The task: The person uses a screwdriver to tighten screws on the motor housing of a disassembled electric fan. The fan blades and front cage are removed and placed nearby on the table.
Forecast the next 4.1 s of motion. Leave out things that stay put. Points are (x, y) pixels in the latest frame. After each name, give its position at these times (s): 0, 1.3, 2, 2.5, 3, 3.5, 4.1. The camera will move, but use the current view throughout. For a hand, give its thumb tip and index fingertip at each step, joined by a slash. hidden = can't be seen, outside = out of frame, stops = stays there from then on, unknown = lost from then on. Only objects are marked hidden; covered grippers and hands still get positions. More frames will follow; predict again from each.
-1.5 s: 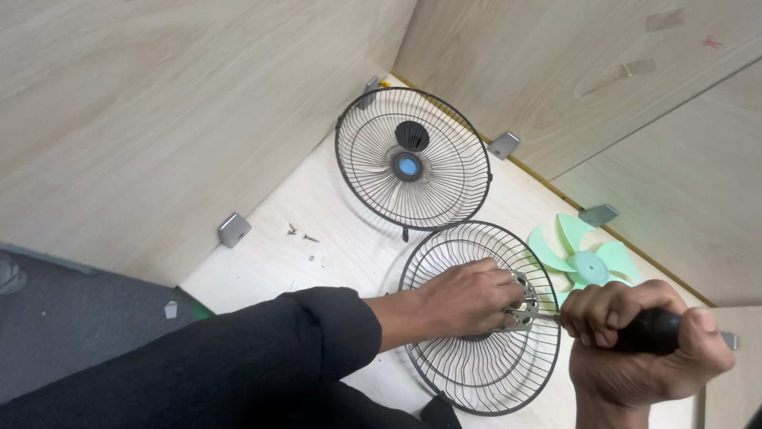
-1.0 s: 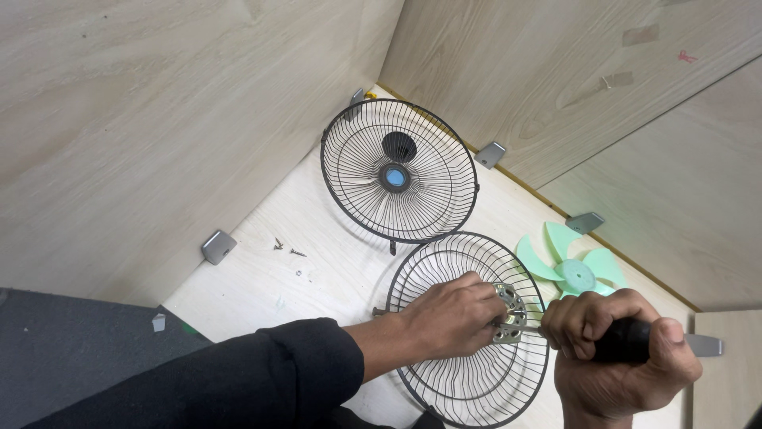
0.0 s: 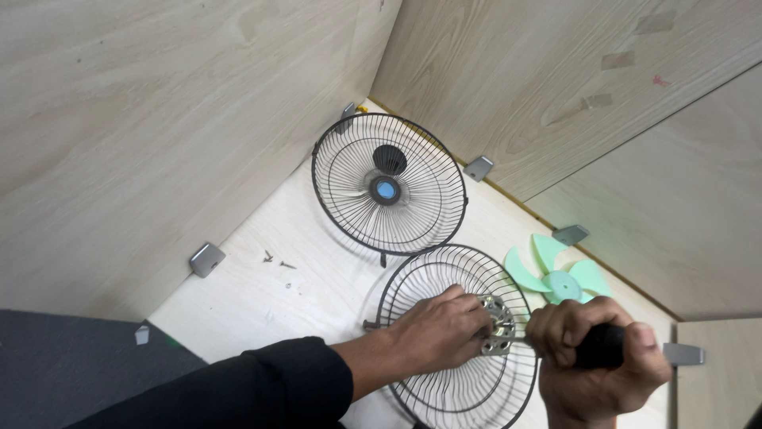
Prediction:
screwdriver with black and red handle: (562, 343) (552, 350) (556, 342) (557, 340) (547, 333) (546, 336) (558, 319)
left hand: (482, 349)/(480, 333) (473, 356)/(476, 335) (477, 341)/(482, 333) (485, 352)/(482, 326) (472, 341)/(478, 334) (476, 337)/(480, 329) (473, 331)/(498, 321)
right hand: (657, 327)/(582, 339) (636, 324)/(596, 319) (634, 320)/(589, 318) (625, 292)/(589, 330) (606, 284)/(572, 305) (621, 319)/(580, 316) (627, 275)/(602, 282)

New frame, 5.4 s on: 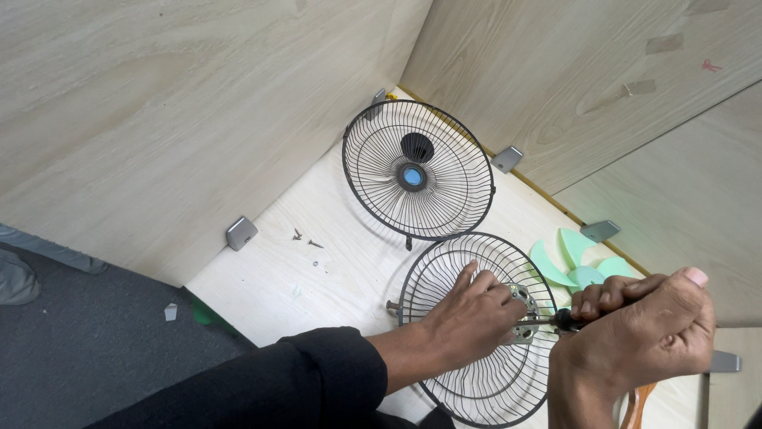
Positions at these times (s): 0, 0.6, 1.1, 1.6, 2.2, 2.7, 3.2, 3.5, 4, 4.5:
left hand: (511, 334)/(514, 318) (498, 316)/(518, 321) (503, 315)/(524, 308) (501, 320)/(520, 314) (499, 326)/(507, 319) (505, 335)/(506, 313) (497, 327)/(503, 321) (498, 332)/(504, 321) (509, 342)/(507, 322) (505, 332)/(511, 326)
right hand: (696, 278)/(635, 309) (656, 257)/(626, 290) (695, 284)/(637, 295) (675, 257)/(634, 287) (707, 277)/(613, 296) (709, 311)/(629, 318) (688, 286)/(607, 299) (689, 281)/(623, 305) (689, 310)/(646, 314) (680, 264)/(645, 303)

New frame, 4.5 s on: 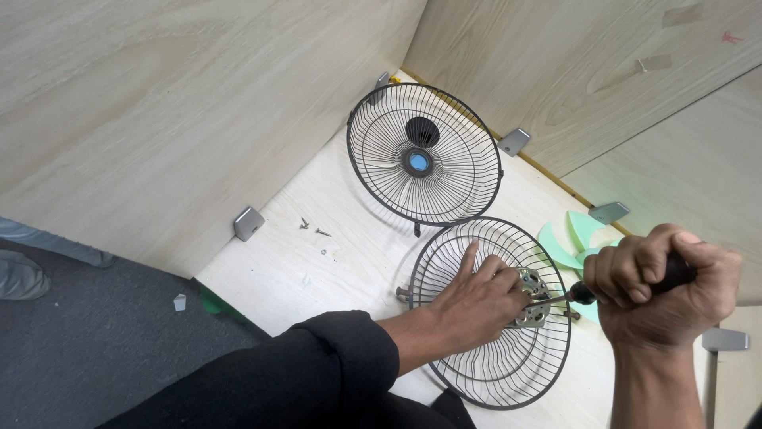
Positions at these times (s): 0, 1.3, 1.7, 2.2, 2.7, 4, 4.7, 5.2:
screwdriver with black and red handle: (607, 286) (599, 292) (615, 290) (615, 304) (624, 310) (632, 320) (637, 325) (626, 326)
left hand: (510, 313)/(517, 307) (517, 316)/(512, 295) (516, 320)/(515, 297) (518, 324)/(518, 296) (517, 316)/(518, 298) (508, 306)/(511, 306) (523, 297)/(525, 269) (508, 321)/(520, 294)
right hand: (690, 237)/(654, 278) (681, 267)/(631, 282) (717, 307)/(642, 289) (654, 298)/(646, 291) (684, 307)/(662, 303) (690, 315)/(669, 307) (721, 342)/(682, 332) (717, 311)/(678, 349)

